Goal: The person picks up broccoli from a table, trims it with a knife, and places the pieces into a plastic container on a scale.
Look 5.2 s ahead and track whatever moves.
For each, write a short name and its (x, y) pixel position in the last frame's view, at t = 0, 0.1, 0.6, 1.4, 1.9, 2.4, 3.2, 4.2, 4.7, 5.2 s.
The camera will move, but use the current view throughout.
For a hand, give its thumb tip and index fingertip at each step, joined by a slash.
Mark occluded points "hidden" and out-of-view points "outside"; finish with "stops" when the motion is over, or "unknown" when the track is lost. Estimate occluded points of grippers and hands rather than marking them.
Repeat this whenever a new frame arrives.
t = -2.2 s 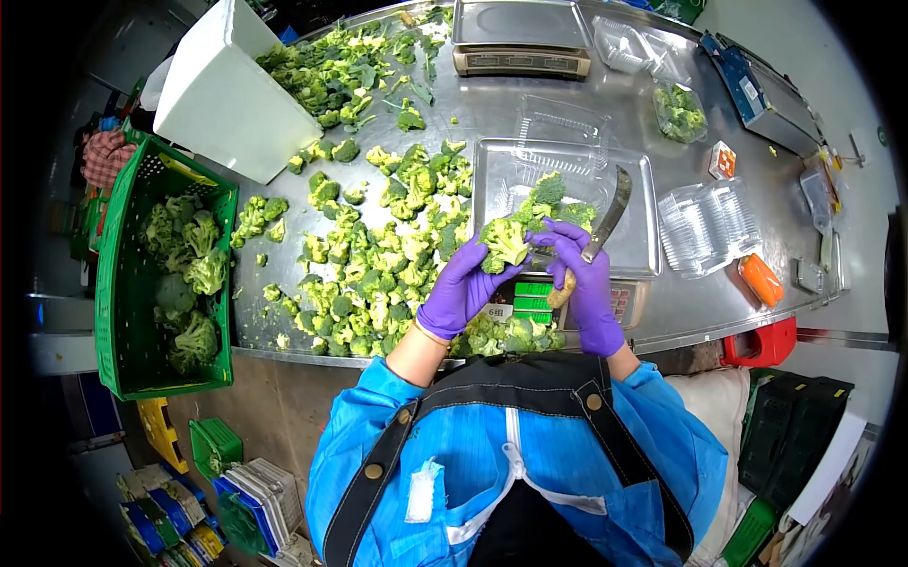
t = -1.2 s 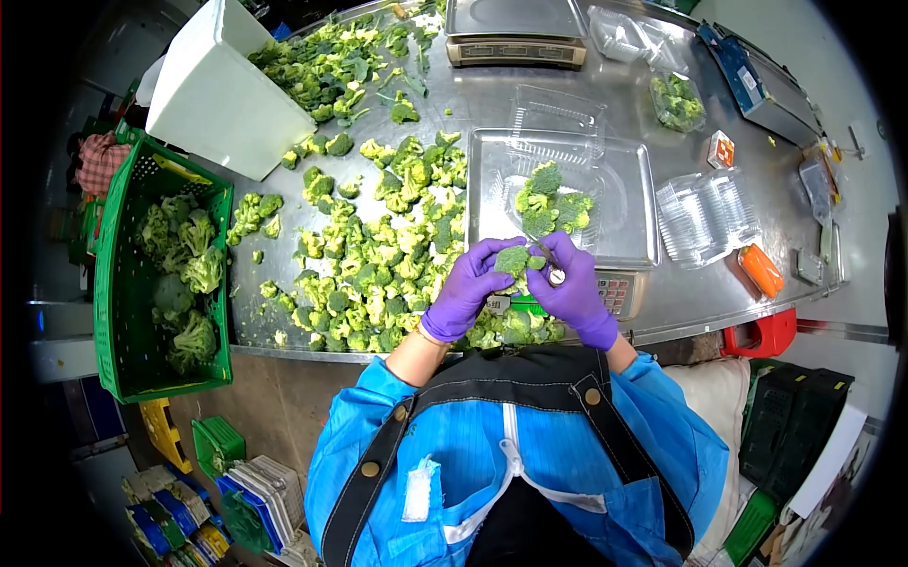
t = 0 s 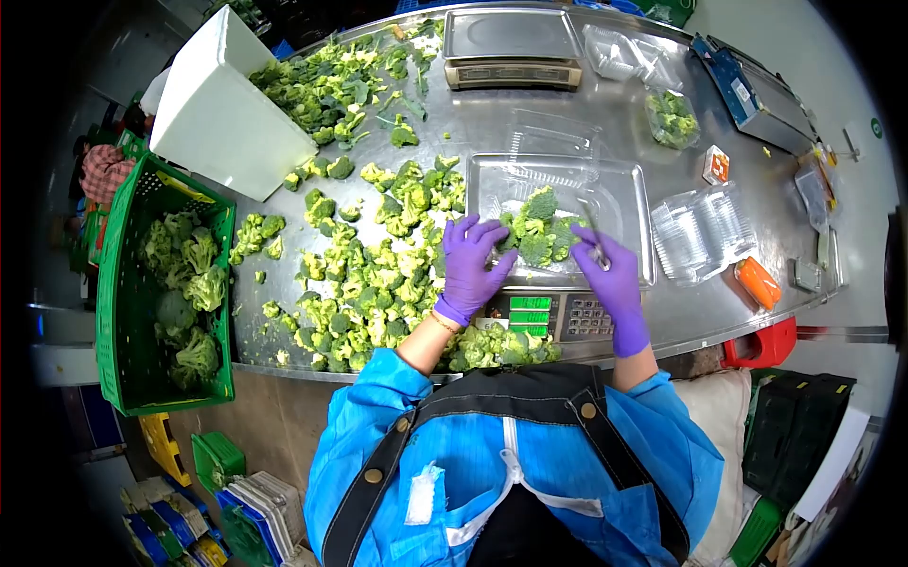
curved knife with wooden handle: (596, 241) (569, 216) (509, 205) (580, 213) (476, 286) (454, 309) (493, 329) (610, 240) (621, 244) (598, 258)
broccoli floret with long pale stem: hidden hidden hidden (388, 211) (403, 268) (417, 308) (372, 343) (572, 250) (560, 250) (560, 250)
left hand: (514, 256)/(505, 228) (524, 257)/(505, 218) (530, 263)/(509, 222) (395, 217)/(387, 200) (395, 284)/(404, 248) (434, 320)/(425, 295) (367, 355)/(373, 323) (443, 313)/(451, 296) stops
right hand: (576, 258)/(578, 228) (570, 231)/(572, 192) (519, 217)/(508, 188) (559, 222)/(554, 200) (452, 307)/(444, 256) (468, 307)/(447, 271) (489, 340)/(485, 325) (587, 245)/(596, 230) (598, 249)/(606, 234) (572, 264)/(598, 217)

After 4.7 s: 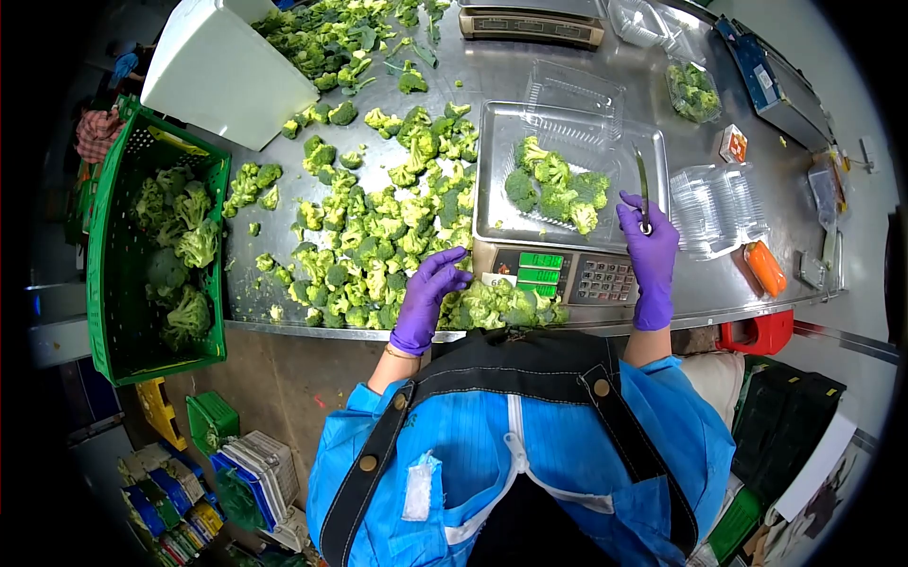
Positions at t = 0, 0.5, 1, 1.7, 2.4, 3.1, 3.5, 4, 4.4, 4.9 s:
curved knife with wooden handle: (644, 207) (618, 219) (618, 213) (618, 203) (597, 209) (617, 191) (652, 193) (642, 181) (590, 186) (603, 186)
pale green broccoli floret: hidden (307, 217) (307, 217) (307, 212) (454, 187) (571, 161) stops
broccoli floret with thick stem: (318, 112) (318, 112) (318, 112) (318, 112) (318, 112) (318, 112) (318, 112) (321, 113) (338, 168) (478, 209)
left hand: (452, 269)/(459, 252) (453, 268)/(462, 253) (420, 249)/(426, 236) (315, 218)/(293, 202) (454, 208)/(453, 170) (570, 176)/(570, 138) (415, 95)/(400, 83) (351, 118)/(331, 111) (307, 173)/(344, 143) (447, 199)/(494, 193)
right hand: (620, 209)/(628, 195) (590, 222)/(621, 176) (592, 213)/(633, 164) (590, 208)/(604, 171) (563, 215)/(565, 181) (585, 197)/(586, 174) (620, 191)/(622, 169) (614, 178)/(618, 160) (562, 192)/(563, 165) (569, 195)/(587, 158)

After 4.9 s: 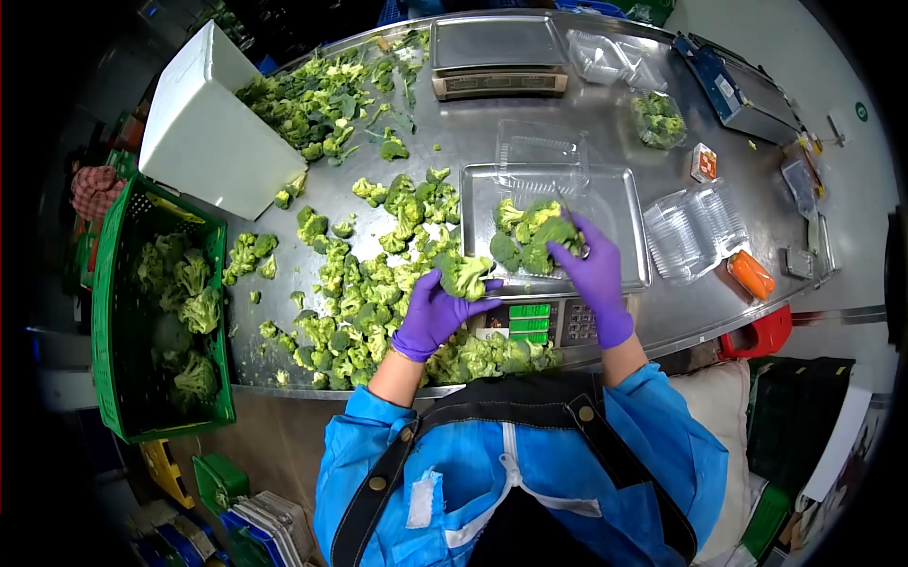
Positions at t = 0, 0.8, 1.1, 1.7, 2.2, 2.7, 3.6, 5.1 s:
curved knife with wooden handle: (576, 237) (528, 297) (482, 317) (549, 316) (631, 259) (606, 238) (634, 235) (649, 224)
broccoli floret with thick stem: (464, 274) (480, 294) (468, 308) (476, 266) (511, 221) (511, 221) hidden hidden
left hand: (436, 268)/(477, 257) (482, 318)/(473, 272) (463, 336)/(457, 302) (476, 293)/(471, 243) (462, 264)/(453, 233) (508, 236)/(501, 213) (421, 216)/(411, 196) (322, 252)/(307, 233)
right hand: (546, 250)/(559, 213) (502, 311)/(497, 277) (502, 315)/(477, 273) (527, 315)/(518, 289) (608, 256)/(612, 240) (579, 249)/(600, 213) (607, 239)/(612, 222) (619, 219)/(616, 212)

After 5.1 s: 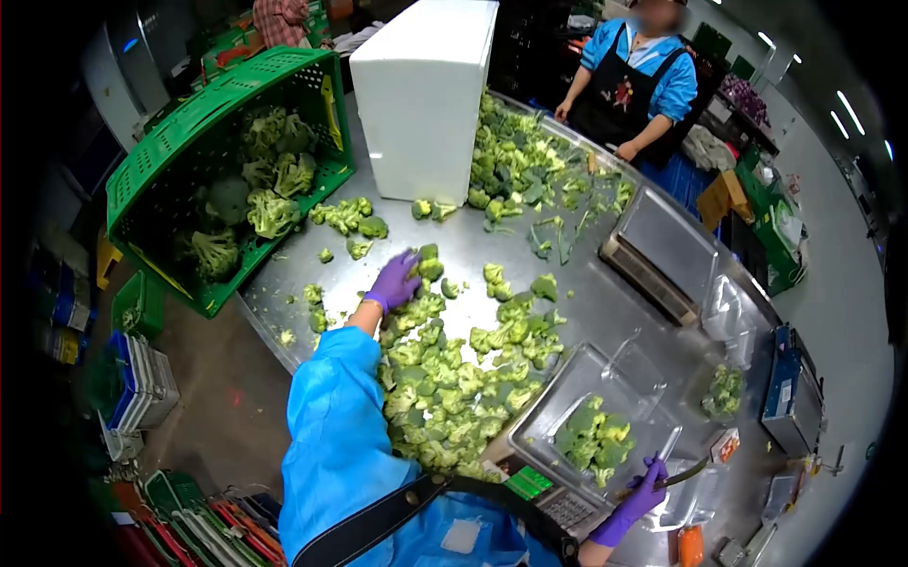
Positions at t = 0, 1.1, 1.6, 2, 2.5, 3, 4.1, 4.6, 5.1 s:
curved knife with wooden handle: (670, 481) (664, 485) (642, 496) (604, 499) (577, 491) (572, 495) (639, 507) (626, 420) (677, 448)
round dark green broccoli floret: hidden (390, 263) (523, 417) (546, 455) (549, 466) (548, 482) (592, 454) (594, 421) (617, 423)
round light green broccoli floret: hidden hidden hidden hidden hidden hidden hidden (616, 435) (648, 444)
left hand: (420, 289)/(422, 260) (398, 279)/(386, 254) (517, 442)/(531, 394) (541, 487)/(564, 425) (541, 493)/(562, 443) (539, 501)/(561, 460) (585, 466)/(607, 433) (591, 436)/(593, 397) (615, 435)/(623, 409)
right hand: (655, 464)/(656, 456) (653, 467)/(657, 456) (627, 480)/(629, 468) (578, 488)/(586, 471) (553, 489)/(578, 461) (560, 490)/(572, 475) (616, 496)/(616, 483) (615, 442)/(628, 415) (648, 455)/(669, 428)

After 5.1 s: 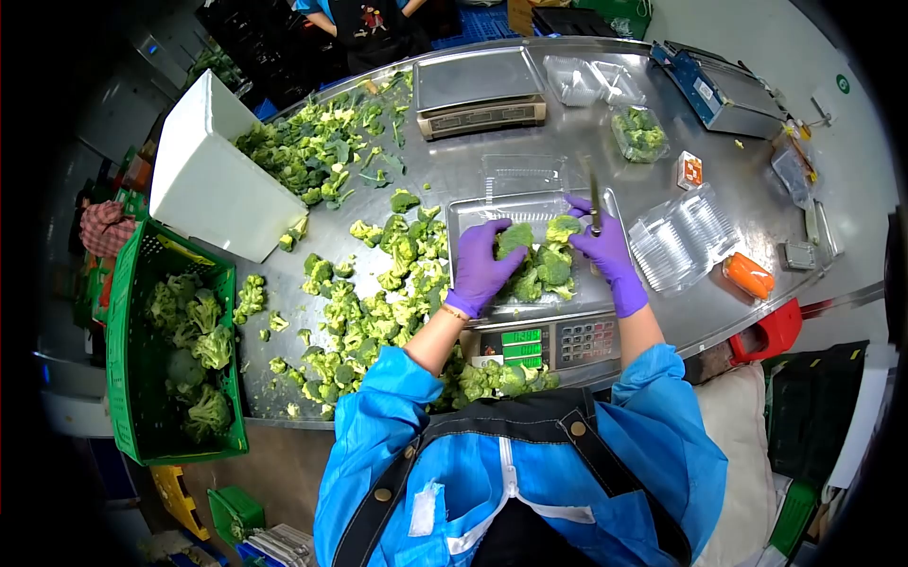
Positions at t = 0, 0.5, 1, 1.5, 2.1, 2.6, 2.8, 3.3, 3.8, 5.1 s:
curved knife with wooden handle: (594, 210) (609, 238) (593, 255) (562, 274) (560, 299) (607, 294) (629, 276) (582, 260) (593, 254) (493, 311)
round light green broccoli floret: (563, 230) (558, 250) (523, 266) (527, 297) (528, 322) (520, 251) (552, 233) (548, 240) (519, 226) hidden
left hand: (521, 250)/(508, 225) (547, 279)/(536, 234) (503, 261)/(511, 252) (535, 320)/(534, 278) (531, 338)/(534, 300) (527, 266)/(524, 218) (548, 251)/(554, 216) (537, 249)/(555, 223) (526, 242)/(518, 202) (316, 391)/(306, 397)
right hand: (571, 238)/(570, 201) (569, 263)/(565, 217) (547, 272)/(545, 249) (532, 305)/(530, 280) (534, 332)/(539, 311) (585, 318)/(589, 294) (592, 292)/(589, 277) (562, 278)/(571, 255) (565, 268)/(574, 245) (473, 331)/(470, 325)

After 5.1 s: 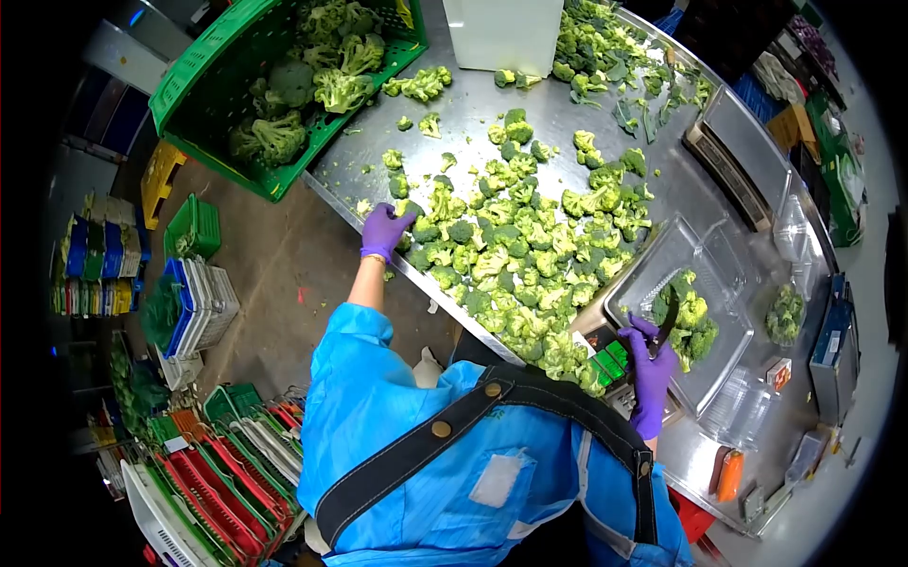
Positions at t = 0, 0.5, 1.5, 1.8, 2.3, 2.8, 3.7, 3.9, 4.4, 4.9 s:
curved knife with wooden handle: (661, 335) (645, 330) (737, 333) (754, 359) (747, 360) (727, 372) (706, 332) (695, 338) (661, 357) (614, 380)
yellow-green broccoli floret: (406, 211) (472, 210) (713, 316) stops
small broccoli floret: (399, 186) (399, 186) (399, 186) (398, 183) (421, 181) (490, 216) hidden hidden hidden hidden
small pale broccoli floret: hidden hidden hidden hidden hidden hidden (476, 226) (559, 235) (639, 317) (591, 372)
left hand: (410, 217)/(392, 211) (446, 203)/(489, 192) (525, 244)/(529, 234) (407, 187)/(387, 170) (406, 188)/(413, 182) (481, 226)/(484, 206) (480, 230)/(480, 212) (543, 221)/(548, 209) (643, 295)/(646, 296) (585, 374)/(598, 367)
right hand: (633, 331)/(631, 322) (616, 333)/(619, 314) (729, 323)/(736, 316) (744, 340)/(751, 330) (737, 340)/(738, 331) (708, 354)/(721, 339) (699, 339)/(726, 323) (715, 339)/(743, 326) (645, 356)/(672, 327) (604, 388)/(603, 382)

